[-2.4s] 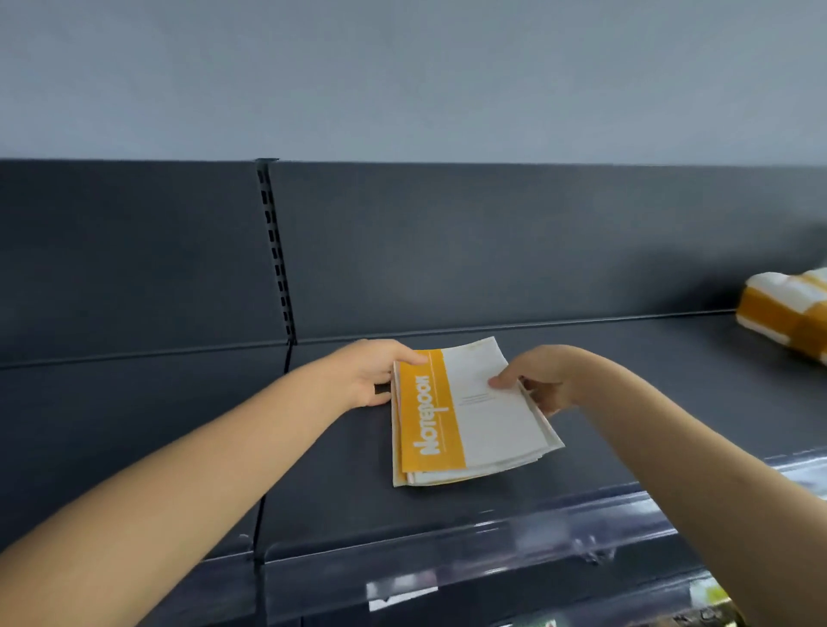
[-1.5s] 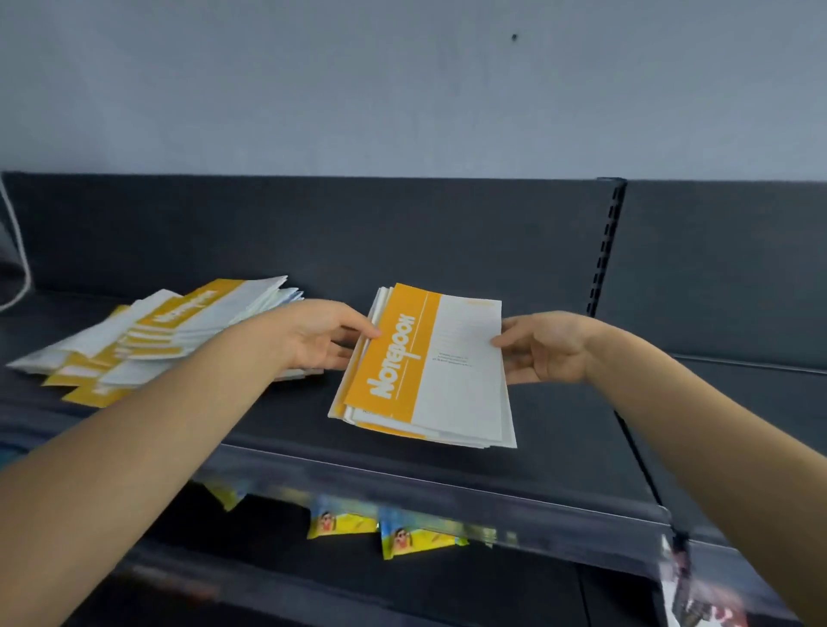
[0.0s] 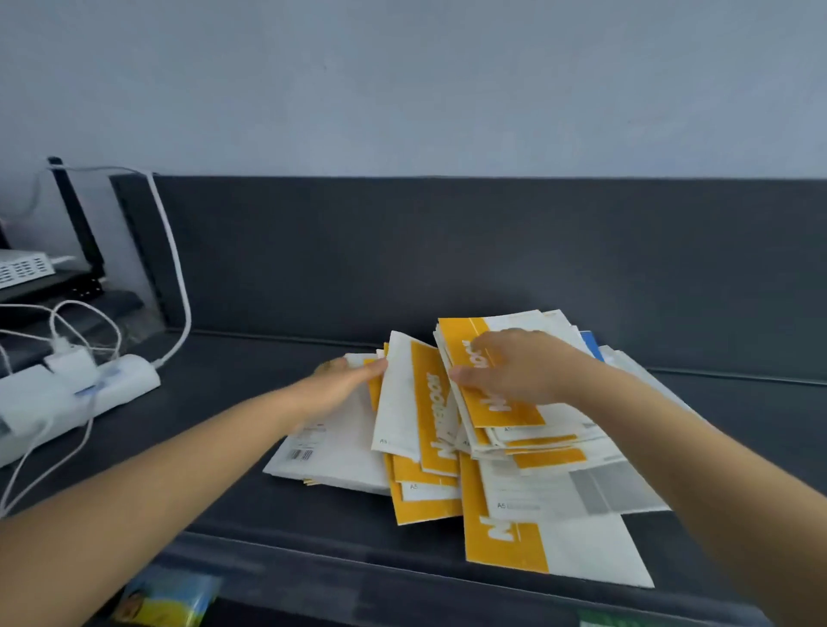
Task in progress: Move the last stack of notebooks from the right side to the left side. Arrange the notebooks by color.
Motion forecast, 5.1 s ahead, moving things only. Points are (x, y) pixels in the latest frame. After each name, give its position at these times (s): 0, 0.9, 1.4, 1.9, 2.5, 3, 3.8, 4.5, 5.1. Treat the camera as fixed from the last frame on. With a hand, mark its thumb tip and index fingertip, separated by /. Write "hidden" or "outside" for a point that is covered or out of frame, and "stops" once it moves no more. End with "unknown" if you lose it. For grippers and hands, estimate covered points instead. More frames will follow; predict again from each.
small stack of yellow and white notebooks: (517, 381) (692, 375) (791, 398) (825, 409) (797, 384) stops
large messy pile of notebooks: (510, 465) (708, 465) (787, 486) (811, 489) outside (756, 450) stops
blue and white notebook: (329, 440) (541, 470) (586, 455) (636, 464) (666, 457) (606, 386) (341, 396) (335, 399) (346, 402)
yellow and white notebook: hidden hidden hidden hidden hidden hidden (588, 429) (607, 421) (442, 345)
left hand: (393, 353)/(366, 363) (602, 382)/(559, 371) (637, 403)/(551, 375) (657, 372)/(597, 369) (639, 433)/(624, 427) (563, 380)/(561, 378) (352, 384)/(349, 335) (421, 356)/(405, 325) (424, 322)/(428, 337)
right hand: (446, 363)/(466, 334) (630, 365)/(617, 326) (649, 408)/(655, 356) (670, 417)/(677, 374) (639, 446)/(640, 397) (581, 415)/(578, 363) (394, 401)/(401, 386) (595, 418)/(591, 416) (500, 349)/(486, 343)

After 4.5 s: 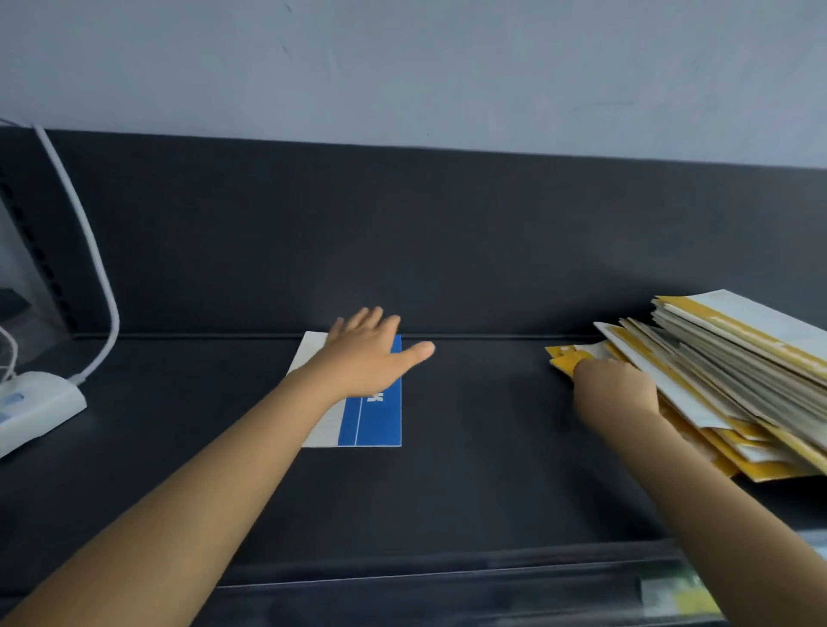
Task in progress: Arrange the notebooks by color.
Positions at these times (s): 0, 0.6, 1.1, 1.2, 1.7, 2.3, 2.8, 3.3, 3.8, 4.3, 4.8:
yellow and white notebook: (620, 388) (470, 328) (471, 395) (481, 393) (491, 395) (491, 421) (491, 421) (491, 421) (491, 421) (474, 392) (421, 396)
gray and white notebook: hidden hidden hidden hidden (658, 395) (511, 319) (443, 333) (477, 340) (474, 351) (601, 371) (519, 397)
left hand: (429, 341)/(396, 310) (424, 305)/(422, 322) (440, 412)/(395, 367) (456, 412)/(423, 368) (471, 374)/(435, 334) (474, 315)/(453, 300) (406, 295)/(416, 291) (475, 355)/(470, 314) (438, 331)/(435, 322) (451, 400)/(438, 354) (395, 410)/(382, 342)
right hand: (594, 387)/(586, 385) (518, 328)/(502, 323) (510, 374)/(496, 372) (522, 374)/(524, 362) (646, 365)/(644, 358) (574, 280)/(572, 290) (493, 335)/(486, 327) (488, 338)/(471, 322) (488, 353)/(486, 316) (629, 353)/(613, 329) (539, 389)/(520, 369)

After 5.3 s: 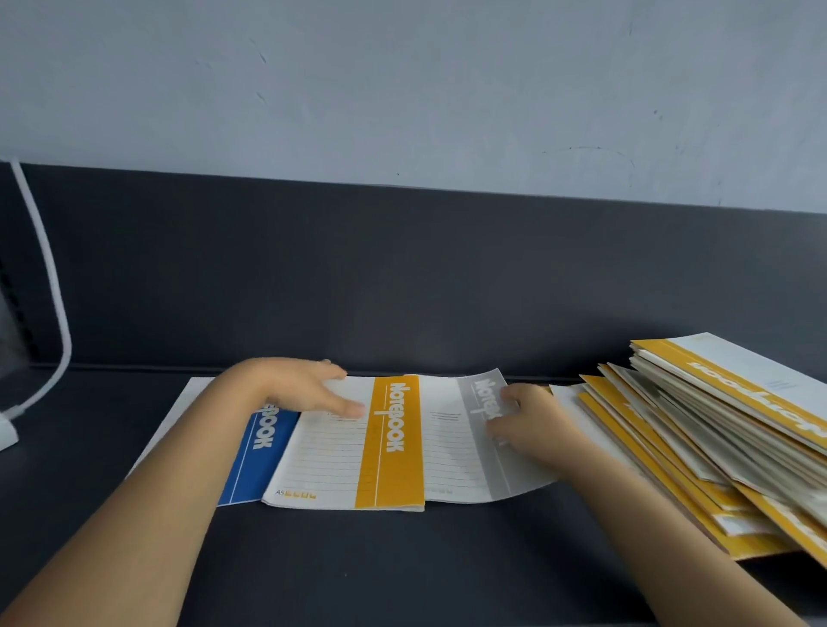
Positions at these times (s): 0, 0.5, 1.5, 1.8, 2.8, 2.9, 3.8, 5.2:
yellow and white notebook: (351, 442) (359, 427) stops
gray and white notebook: (476, 440) (479, 439) (489, 466) stops
yellow and white notebook: hidden hidden hidden (634, 398) (325, 392) (332, 390) (342, 463) (291, 463)
yellow and white notebook: hidden hidden (684, 450) (596, 382) (454, 367) (471, 353) (476, 342) (445, 348)
yellow and white notebook: hidden hidden hidden hidden (433, 446) (454, 422) (456, 397) (427, 437)
gray and white notebook: hidden hidden hidden hidden (426, 462) (448, 439) (449, 413) (419, 453)
left hand: (366, 411)/(346, 372) (497, 417)/(472, 376) (665, 420)/(643, 415) (547, 347)/(548, 343) (328, 352)/(343, 351) (320, 358)/(332, 360) (376, 390)/(390, 351) (396, 330)/(389, 332)
right hand: (496, 422)/(500, 398) (594, 403)/(589, 389) (664, 425)/(662, 433) (615, 372)/(633, 396) (463, 380)/(453, 370) (483, 368)/(465, 363) (484, 348)/(470, 344) (470, 352)/(457, 343)

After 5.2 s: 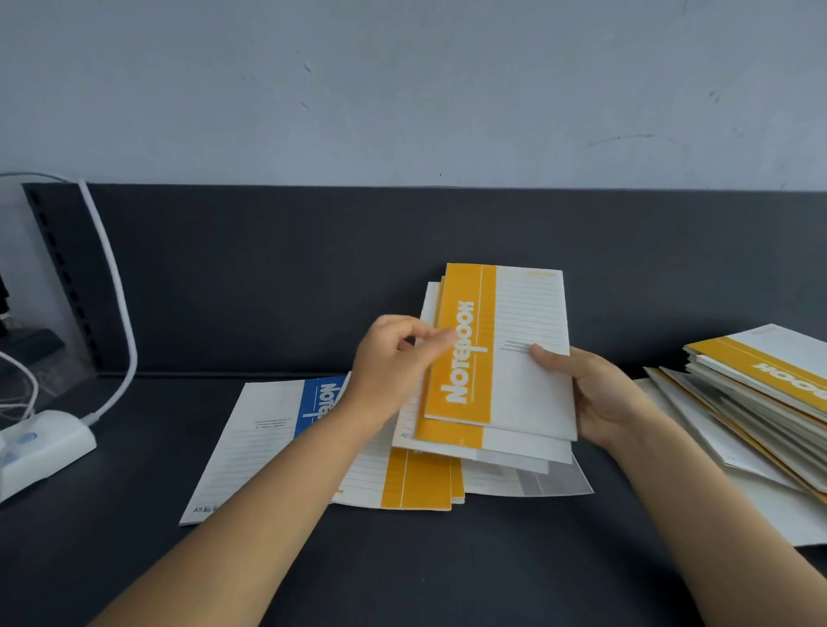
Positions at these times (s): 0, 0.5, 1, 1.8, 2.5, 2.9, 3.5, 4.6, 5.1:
gray and white notebook: (530, 478) (530, 478) (530, 478) (530, 478) (526, 448) (567, 470) (588, 489) stops
yellow and white notebook: (501, 349) (476, 366) (361, 395) (385, 440) (382, 422) (382, 422) (429, 444) (453, 480) (453, 480)
yellow and white notebook: (485, 440) (475, 466) (555, 398) (553, 391) (575, 363) (583, 356) (566, 368) (486, 398) (373, 393)
gray and white notebook: (478, 456) (482, 490) (561, 491) (553, 477) (571, 441) (581, 429) (564, 440) (531, 503) (578, 398)
left hand: (451, 332)/(443, 334) (435, 365)/(422, 354) (350, 319)/(383, 326) (449, 459)/(457, 396) (545, 487)/(518, 479) (599, 465)/(578, 450) (343, 414)/(335, 414) (442, 371)/(423, 359) (367, 375)/(376, 345)
right hand: (528, 353)/(509, 343) (521, 338)/(499, 348) (576, 333)/(552, 356) (568, 341)/(548, 356) (592, 330)/(572, 347) (606, 329)/(585, 343) (587, 333)/(568, 346) (512, 338)/(499, 352) (571, 336)/(555, 351)

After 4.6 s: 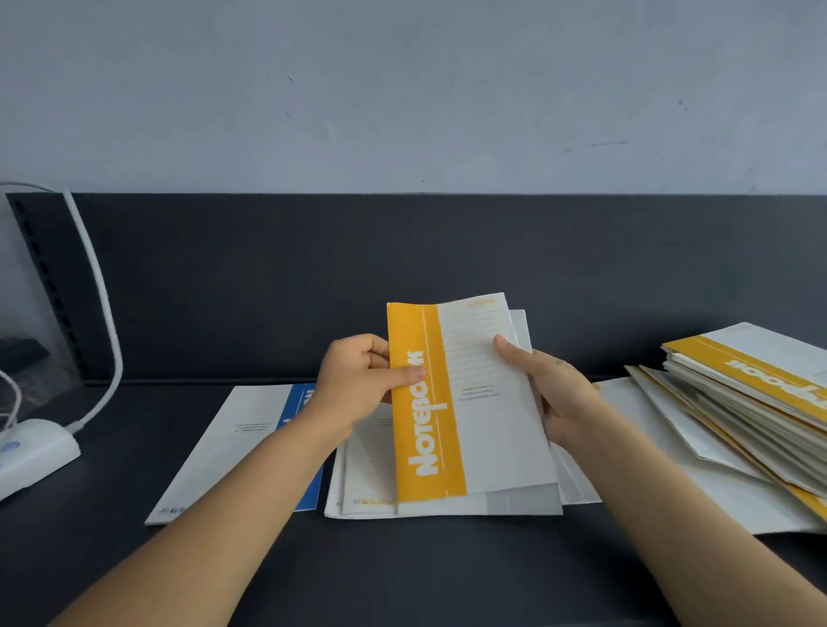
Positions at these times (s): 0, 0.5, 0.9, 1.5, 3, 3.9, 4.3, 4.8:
small stack of yellow and white notebooks: (756, 378) (756, 378) (756, 378) (756, 378) (756, 378) (756, 378) (756, 378) outside
yellow and white notebook: (372, 472) (372, 472) (372, 472) (420, 511) (417, 531) (405, 497) hidden hidden
yellow and white notebook: (468, 398) (358, 395) (372, 402) (395, 438) (410, 449) (408, 435) (399, 432) (399, 450)
gray and white notebook: (510, 499) (556, 396) (558, 420) (578, 434) (533, 458) (524, 442) (536, 440) (538, 448)
yellow and white notebook: hidden hidden hidden hidden hidden hidden (806, 372) outside
left hand: (425, 372)/(407, 362) (351, 378)/(360, 349) (365, 357)/(411, 336) (406, 498)/(453, 413) (382, 446)/(360, 407) (459, 509)/(476, 418) (506, 463)/(493, 410) (811, 378)/(789, 385)
right hand: (492, 339)/(481, 353) (549, 337)/(536, 351) (555, 350)/(547, 368) (571, 382)/(573, 385) (447, 382)/(461, 373) (482, 410)/(490, 391) (513, 382)/(518, 369) outside

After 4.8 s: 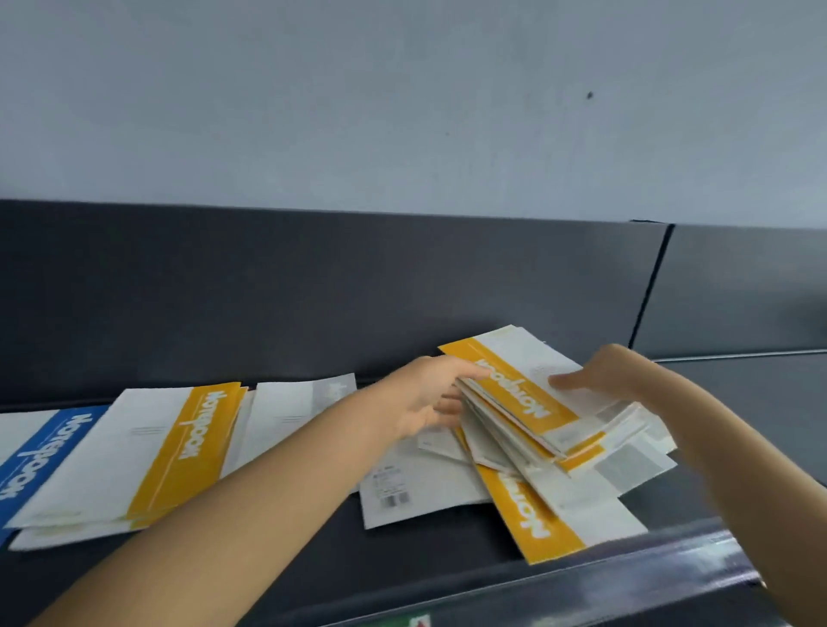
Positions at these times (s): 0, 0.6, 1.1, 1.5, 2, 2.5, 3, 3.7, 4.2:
small stack of yellow and white notebooks: (536, 390) (547, 380) (381, 344) (189, 397) (161, 404) (187, 400) (246, 400) (320, 441) (315, 444)
yellow and white notebook: (523, 375) (557, 361) (379, 309) (145, 369) (112, 375) (124, 373) (139, 350) (132, 433) (111, 395)
gray and white notebook: hidden hidden (375, 373) (181, 441) (132, 457) (115, 447) (160, 433) (168, 537) (168, 537)
left hand: (492, 377)/(484, 383) (533, 369)/(504, 349) (346, 313)/(337, 284) (174, 383)/(170, 344) (100, 410)/(151, 371) (132, 367)/(131, 370) (115, 345)/(128, 355) (86, 439)/(90, 373) (66, 375)/(81, 351)
right hand: (547, 380)/(592, 391) (554, 365)/(580, 362) (405, 307)/(393, 319) (251, 334)/(233, 357) (248, 341)/(244, 328) (191, 353)/(213, 332) (263, 318)/(255, 317) (294, 381)/(302, 387) (309, 377)/(322, 381)

